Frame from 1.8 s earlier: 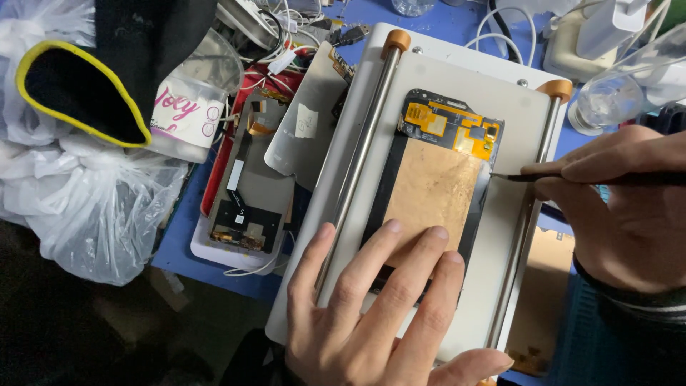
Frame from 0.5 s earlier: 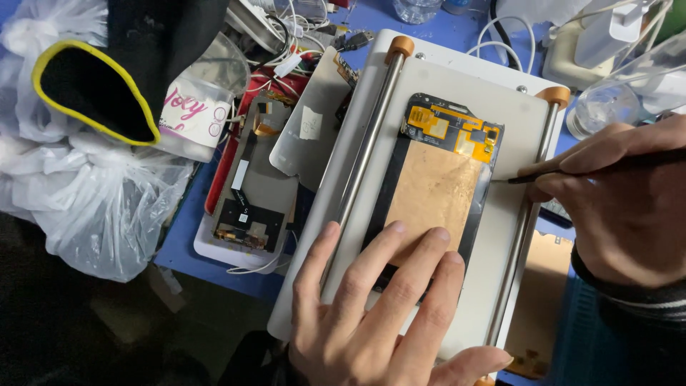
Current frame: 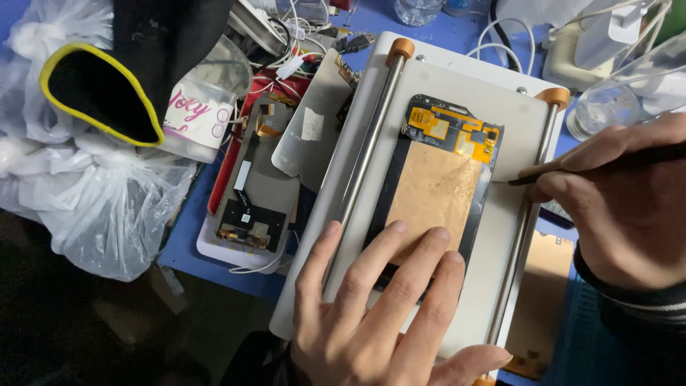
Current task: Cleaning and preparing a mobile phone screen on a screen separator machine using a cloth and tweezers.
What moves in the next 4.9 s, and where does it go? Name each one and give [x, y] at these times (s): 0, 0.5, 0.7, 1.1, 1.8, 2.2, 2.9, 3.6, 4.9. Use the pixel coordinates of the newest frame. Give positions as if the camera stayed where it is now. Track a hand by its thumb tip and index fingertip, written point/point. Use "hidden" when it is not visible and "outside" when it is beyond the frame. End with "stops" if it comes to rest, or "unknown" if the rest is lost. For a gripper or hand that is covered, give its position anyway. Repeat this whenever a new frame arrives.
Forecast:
black fine-tipped tweezers: [618, 162] [615, 160] [613, 167] [611, 170] [611, 163] [615, 155] [607, 168] [609, 178] [609, 160]
left hand: [505, 340]/[458, 261] [502, 342]/[458, 261] [500, 341]/[458, 260] [495, 342]/[456, 259] [498, 337]/[454, 258] [501, 339]/[458, 256] [446, 255]/[460, 253] [448, 259]/[460, 254] [446, 262]/[458, 257]
right hand: [558, 173]/[606, 132] [557, 171]/[609, 137] [559, 180]/[607, 143] [558, 180]/[603, 146] [552, 174]/[598, 137] [560, 165]/[602, 131] [557, 175]/[582, 153] [561, 184]/[580, 169] [554, 169]/[571, 167]

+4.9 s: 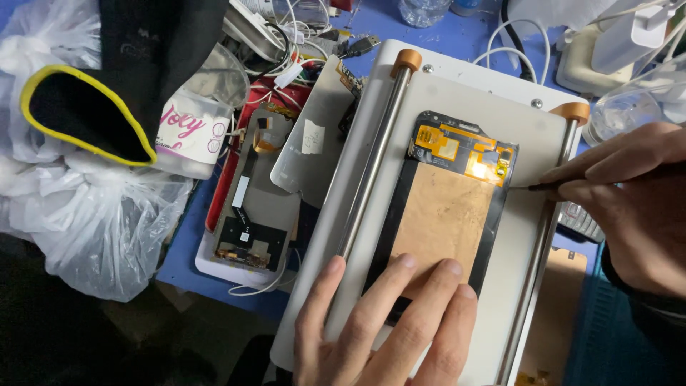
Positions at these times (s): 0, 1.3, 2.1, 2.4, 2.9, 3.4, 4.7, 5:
black fine-tipped tweezers: [632, 178] [644, 169] outside outside outside [680, 170] [643, 163] [643, 160]
right hand: [571, 184]/[590, 183] [581, 176]/[621, 141] [575, 201]/[626, 179] [576, 198]/[627, 175] [583, 194]/[635, 168] [575, 197]/[624, 170] [574, 185]/[624, 149] [575, 176]/[619, 144]

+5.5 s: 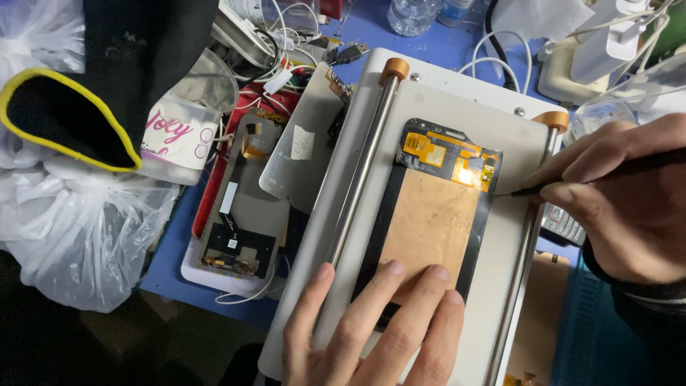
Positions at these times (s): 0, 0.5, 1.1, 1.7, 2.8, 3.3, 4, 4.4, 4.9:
black fine-tipped tweezers: [618, 169] [620, 173] [619, 175] [620, 173] [619, 165] [620, 169] [621, 165] [623, 155] [621, 155]
right hand: [557, 187]/[595, 154] [558, 185]/[585, 169] [556, 191]/[585, 172] [555, 187]/[582, 175] [558, 178]/[582, 157] [559, 186]/[581, 169] [553, 184]/[577, 181] [553, 171]/[571, 181] [560, 172]/[578, 165]

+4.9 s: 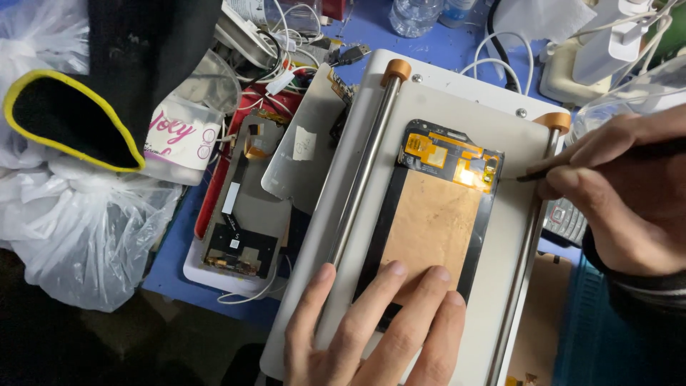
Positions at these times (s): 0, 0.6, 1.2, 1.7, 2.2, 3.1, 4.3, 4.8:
black fine-tipped tweezers: [626, 154] [626, 153] [629, 140] [622, 157] [631, 144] [632, 140] [645, 154] [674, 142]
left hand: [432, 281]/[453, 290] [435, 283]/[451, 291] [437, 284]/[452, 292] [438, 283]/[451, 294] [437, 283]/[453, 295] [438, 284]/[452, 295] [440, 300]/[458, 295] [447, 298]/[466, 298]
right hand: [563, 172]/[582, 165] [556, 169]/[567, 181] [560, 157]/[565, 174] [555, 171]/[573, 163] [560, 163]/[578, 160] [561, 158]/[591, 129] [553, 189]/[583, 166] [570, 174]/[613, 146]

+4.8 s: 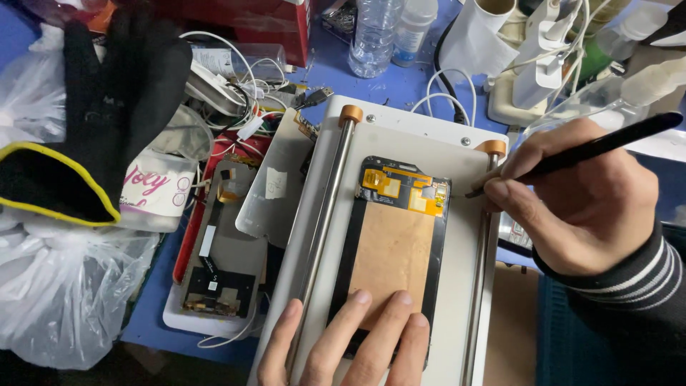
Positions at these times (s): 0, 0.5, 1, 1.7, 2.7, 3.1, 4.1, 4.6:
black fine-tipped tweezers: [571, 157] [571, 169] [551, 159] [539, 174] [542, 172] [544, 164] [540, 174] [541, 171]
left hand: [409, 315]/[422, 313] [409, 312]/[420, 314] [402, 307]/[411, 313] [395, 307]/[405, 313] [394, 303]/[406, 314] [400, 307]/[408, 312] stops
right hand: [500, 190]/[526, 164] [500, 197]/[529, 175] [498, 176]/[518, 149] [490, 191]/[515, 154] [490, 190]/[507, 174] [493, 180]/[504, 176] [491, 189]/[505, 179] [491, 186]/[502, 186]

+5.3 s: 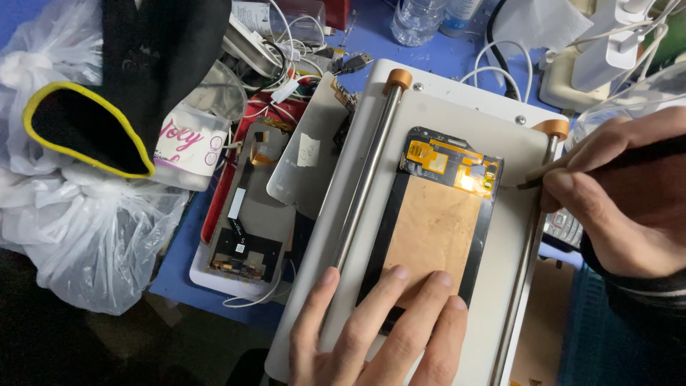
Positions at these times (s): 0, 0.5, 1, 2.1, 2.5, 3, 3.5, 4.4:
black fine-tipped tweezers: [625, 159] [621, 172] [628, 154] [628, 152] [630, 156] [634, 141] [635, 143] [654, 143]
right hand: [556, 176]/[579, 172] [556, 196]/[565, 199] [559, 169]/[573, 182] [563, 161]/[569, 175] [562, 164]/[585, 150] [567, 149]/[579, 157] [566, 151]/[583, 152] [566, 158]/[611, 138]

